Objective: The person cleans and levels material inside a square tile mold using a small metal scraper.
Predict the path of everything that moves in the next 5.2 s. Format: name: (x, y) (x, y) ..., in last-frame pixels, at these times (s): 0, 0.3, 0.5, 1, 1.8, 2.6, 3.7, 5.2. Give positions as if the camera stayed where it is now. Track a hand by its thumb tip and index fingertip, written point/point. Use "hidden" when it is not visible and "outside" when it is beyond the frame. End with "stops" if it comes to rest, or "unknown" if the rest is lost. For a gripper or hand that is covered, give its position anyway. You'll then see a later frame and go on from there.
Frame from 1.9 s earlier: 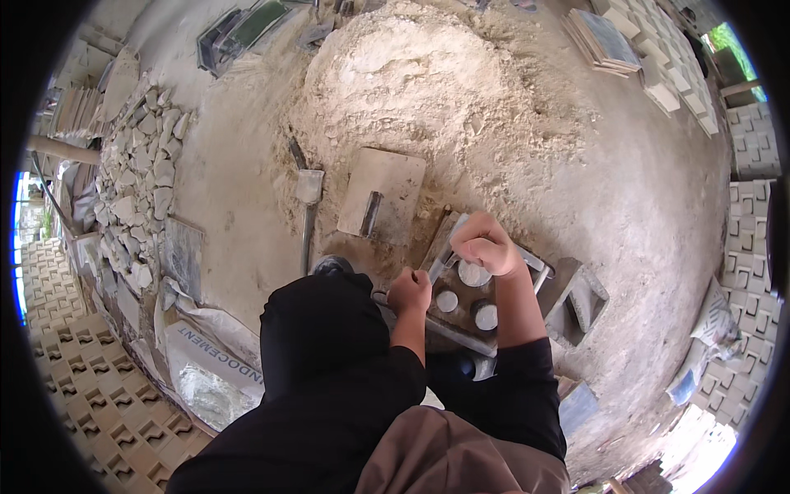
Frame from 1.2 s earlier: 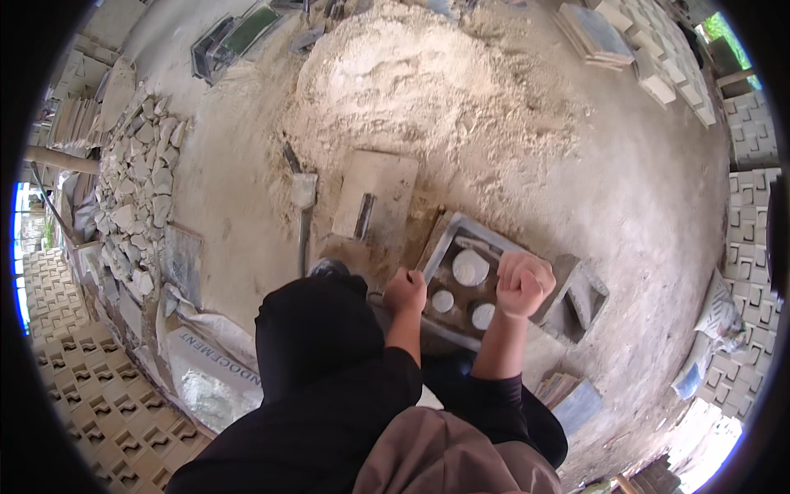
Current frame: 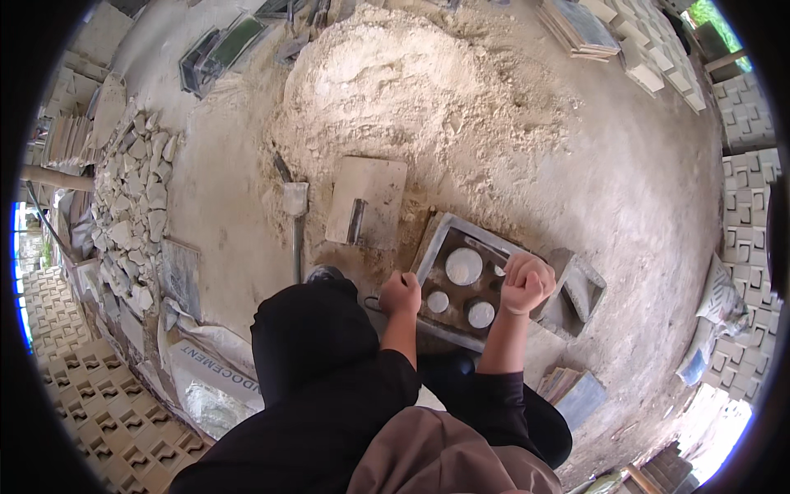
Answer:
small metal scraper: (489, 251) (528, 271) (527, 271) (502, 258) (505, 276) (497, 292) (472, 320) (452, 357)
right hand: (534, 270)/(521, 284) (561, 276)/(547, 291) (554, 272)/(540, 287) (541, 265)/(528, 283) (556, 278)/(533, 295) (553, 291)/(536, 316) (490, 344)/(485, 358) (463, 382)/(459, 391)

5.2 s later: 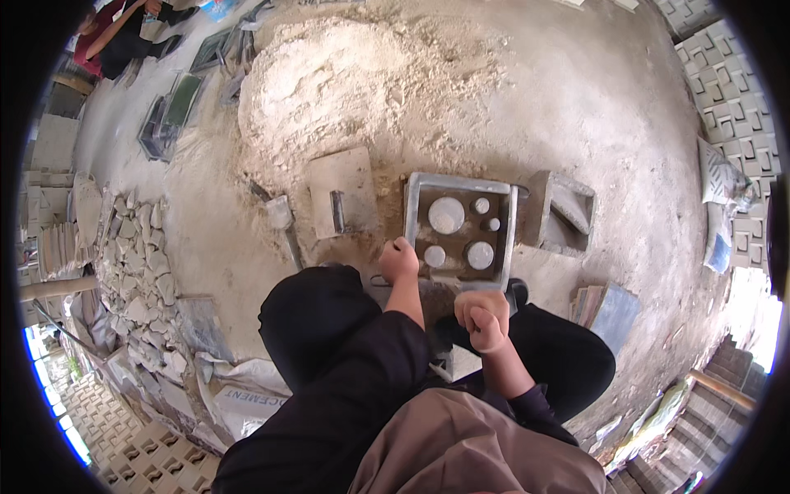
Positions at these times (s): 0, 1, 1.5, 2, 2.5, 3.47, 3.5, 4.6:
small metal scraper: (454, 294) (458, 286) (480, 280) (465, 274) (470, 262) (482, 240) (482, 235) (465, 191)
right hand: (472, 313)/(474, 327) (481, 298)/(484, 315) (516, 289)/(510, 306) (486, 305)/(488, 312) (507, 288)/(501, 298) (504, 235)/(505, 252) (506, 235)/(508, 251) (490, 177)/(491, 195)

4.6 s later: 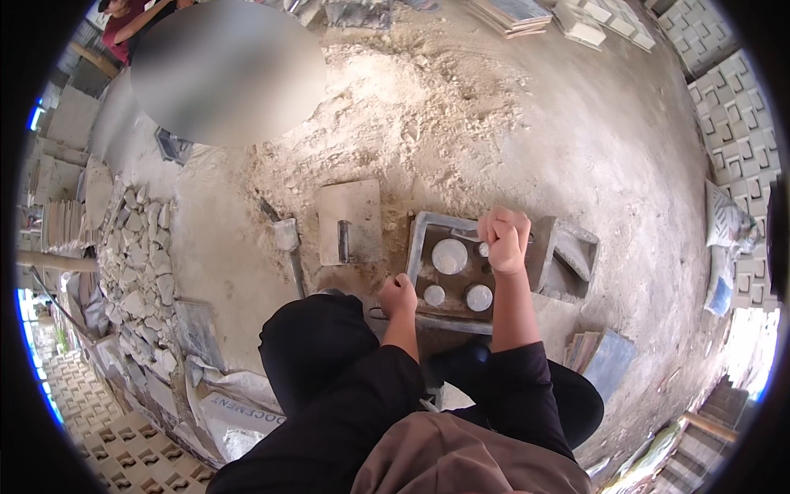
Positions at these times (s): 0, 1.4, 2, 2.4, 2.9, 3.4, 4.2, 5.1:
small metal scraper: (472, 233) (470, 242) (479, 277) (466, 282) (453, 293) (457, 314) (444, 322) (466, 314)
right hand: (497, 222)/(496, 239) (500, 235)/(497, 257) (518, 288)/(513, 309) (485, 305)/(484, 318) (491, 306)/(486, 320) (483, 349)/(481, 357) (456, 359)/(460, 363) (490, 353)/(487, 360)

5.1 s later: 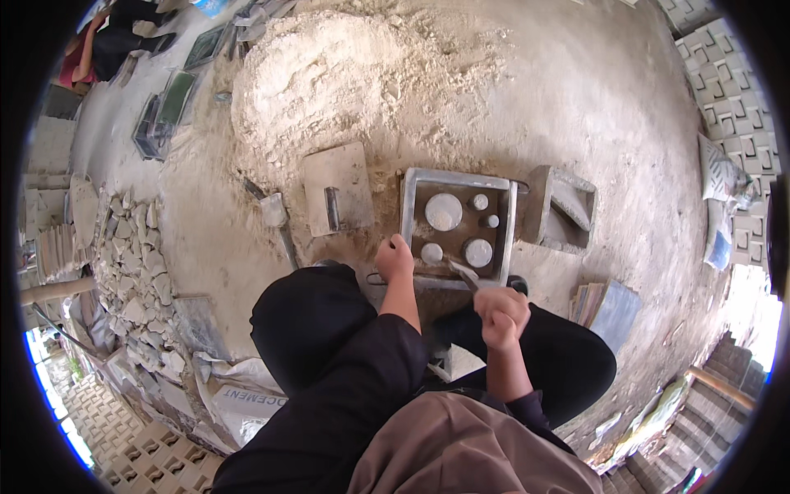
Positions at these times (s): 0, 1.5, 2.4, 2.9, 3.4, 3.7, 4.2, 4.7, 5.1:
small metal scraper: (465, 274) (431, 300) (425, 285) (454, 292) (443, 288) (448, 283) (448, 287) (449, 274) (456, 278)
left hand: (394, 240)/(397, 247) (400, 248)/(407, 255) (386, 255)/(402, 256) (393, 251)/(404, 257) stops
right hand: (495, 314)/(492, 322) (450, 294)/(456, 309) (463, 306)/(466, 313) (491, 323)/(493, 327) (461, 337)/(468, 332) (500, 299)/(490, 309) (510, 304)/(492, 316) (490, 297)/(486, 304) (501, 299)/(495, 309)

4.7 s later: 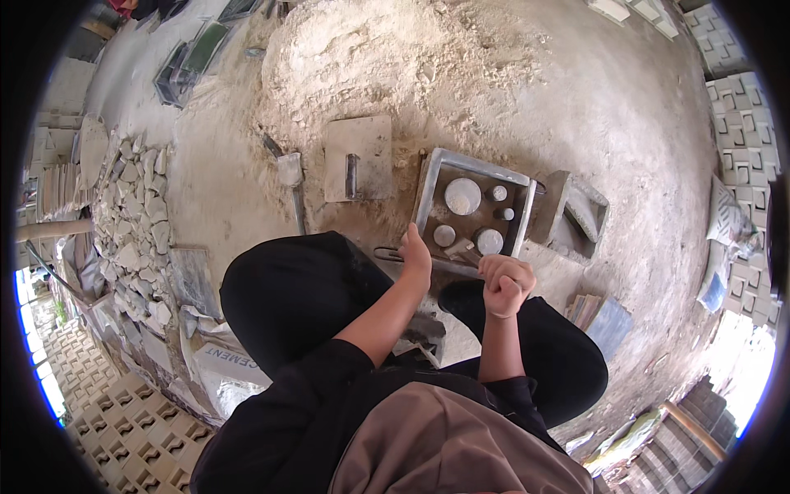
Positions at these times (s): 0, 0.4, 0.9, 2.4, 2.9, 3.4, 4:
small metal scraper: (465, 252) (472, 258) (469, 249) (473, 258) (482, 264) (488, 264) (481, 263)
right hand: (504, 281)/(497, 288) (513, 285)/(505, 295) (511, 273)/(500, 286) (523, 278)/(510, 290) (527, 278)/(517, 293) (538, 277)/(523, 294) (527, 285)/(514, 299)

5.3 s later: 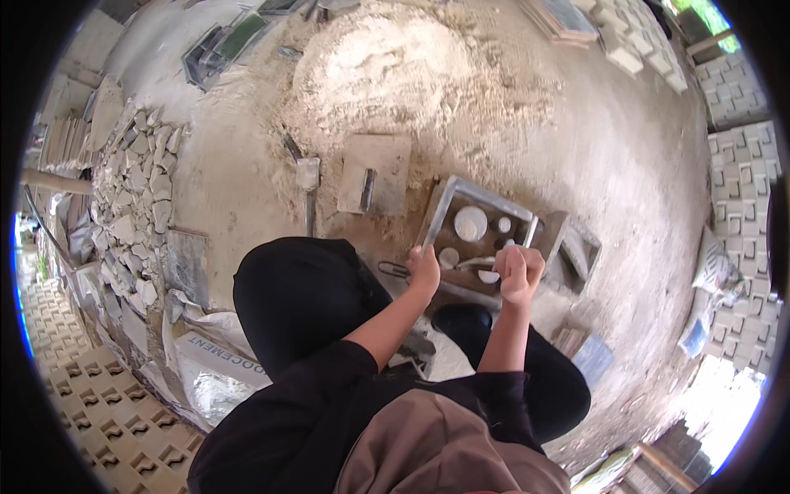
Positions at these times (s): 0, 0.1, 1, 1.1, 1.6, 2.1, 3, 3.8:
small metal scraper: (478, 262) (483, 262) (488, 268) (490, 268) (497, 267) (503, 270) (500, 264) (457, 242)
left hand: (430, 244)/(415, 246) (437, 247)/(418, 248) (441, 250)/(450, 226) (445, 238)/(453, 217) (444, 254)/(451, 239) (467, 262)/(466, 228) (420, 232)/(416, 231) (427, 239)/(418, 241)
right hand: (516, 247)/(510, 275) (527, 246)/(520, 275) (504, 278)/(498, 294) (498, 282)/(492, 293) (503, 262)/(498, 275) (525, 263)/(517, 278) (544, 271)/(527, 288) (479, 238)/(478, 269)

